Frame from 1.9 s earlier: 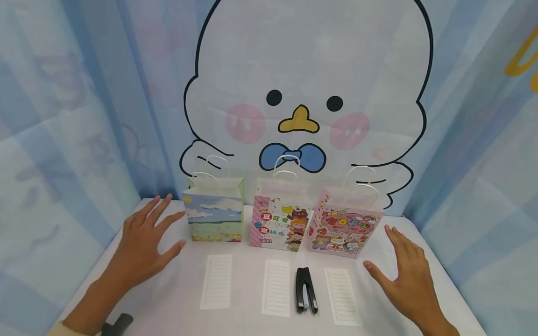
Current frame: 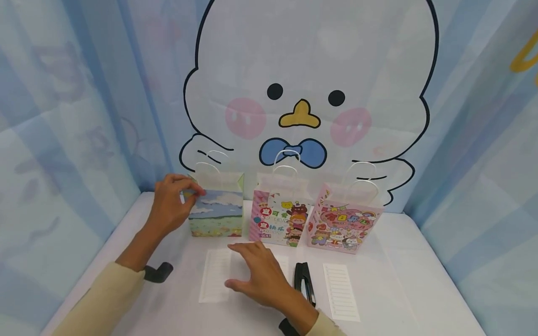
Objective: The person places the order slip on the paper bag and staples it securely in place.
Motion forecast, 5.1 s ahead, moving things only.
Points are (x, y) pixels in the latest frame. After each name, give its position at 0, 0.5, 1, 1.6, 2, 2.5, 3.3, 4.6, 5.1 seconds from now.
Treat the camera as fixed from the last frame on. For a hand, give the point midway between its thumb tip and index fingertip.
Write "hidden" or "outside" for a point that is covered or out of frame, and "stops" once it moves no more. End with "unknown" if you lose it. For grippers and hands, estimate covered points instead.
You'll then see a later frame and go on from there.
white order slip: (215, 275) (215, 275) (214, 275) (217, 271) (216, 265) (218, 228) (210, 217) (213, 204) (212, 204)
right hand: (228, 262) (222, 265) (221, 269) (225, 259) (224, 252) (223, 223) (218, 208) (253, 225) (276, 246)

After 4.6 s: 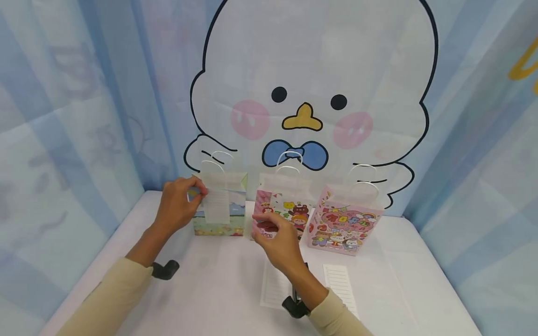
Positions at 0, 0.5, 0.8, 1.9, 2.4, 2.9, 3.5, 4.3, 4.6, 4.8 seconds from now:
black stapler: (298, 291) (298, 291) (298, 291) (302, 285) (301, 282) (297, 265) (270, 243) (235, 214) (226, 198) (223, 189)
right hand: (255, 224) (278, 245) (290, 255) (297, 272) (297, 278) (292, 257) (264, 240) (232, 215) (224, 203) (220, 195)

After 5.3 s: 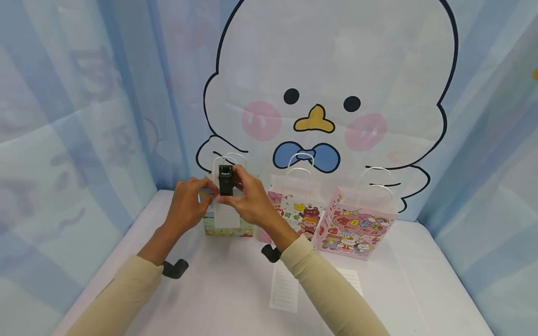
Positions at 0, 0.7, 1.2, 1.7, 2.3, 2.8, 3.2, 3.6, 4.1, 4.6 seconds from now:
white order slip: (226, 208) (227, 209) (226, 210) (228, 206) (230, 202) (232, 203) (235, 200) stops
black stapler: (226, 181) (225, 182) (226, 182) (238, 174) (277, 204) (304, 248) (322, 262) (331, 269) (339, 281) (343, 291)
left hand: (218, 194) (217, 193) (217, 194) (217, 195) (219, 194) (218, 195) (213, 192) (208, 189) (237, 189) (267, 195)
right hand: (223, 187) (221, 186) (222, 186) (230, 177) (266, 205) (290, 241) (306, 258) (316, 267) (324, 281) (327, 292)

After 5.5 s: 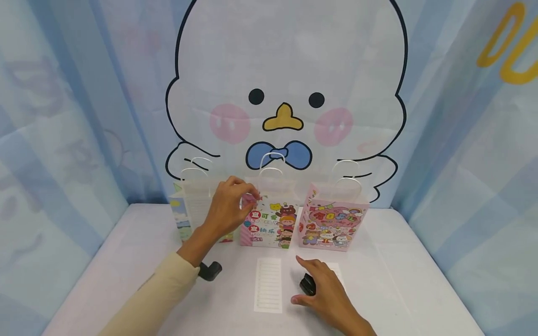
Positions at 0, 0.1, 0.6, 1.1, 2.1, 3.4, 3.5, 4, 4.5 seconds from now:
white order slip: (268, 285) (268, 285) (268, 285) (267, 285) (267, 258) (266, 225) stops
right hand: (295, 276) (290, 276) (273, 275) (269, 279) (272, 253) (274, 217) (274, 217) (287, 225) (305, 249)

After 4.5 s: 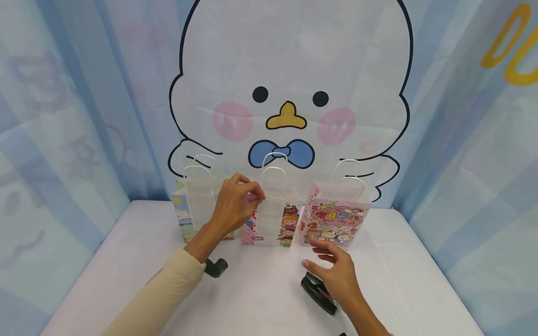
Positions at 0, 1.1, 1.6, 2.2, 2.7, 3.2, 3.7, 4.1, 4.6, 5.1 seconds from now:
black stapler: (319, 293) (316, 286) (315, 278) (304, 252) (293, 226) (289, 196) (277, 189) (274, 188) (273, 187) (296, 185)
right hand: (307, 248) (310, 288) (311, 280) (296, 250) (286, 229) (280, 200) (269, 193) (267, 194) (267, 193) (288, 185)

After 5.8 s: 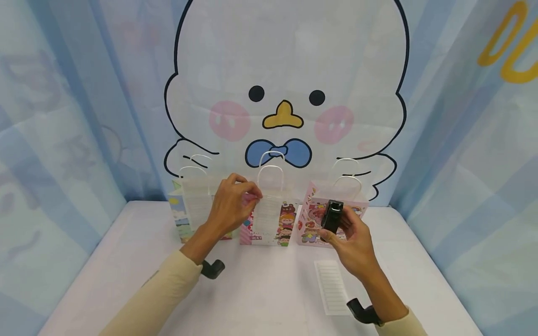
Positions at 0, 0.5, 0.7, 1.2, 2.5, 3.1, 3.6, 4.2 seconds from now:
white order slip: (333, 287) (333, 287) (333, 287) (333, 287) (333, 287) (333, 287) (340, 287) (345, 282)
black stapler: (333, 217) (350, 240) (356, 247) (370, 259) (385, 288) (395, 293) stops
left hand: (261, 197) (259, 193) (259, 189) (288, 192) (331, 206) stops
right hand: (325, 218) (342, 236) (350, 241) (364, 255) (378, 287) (341, 280) (332, 281) (339, 271)

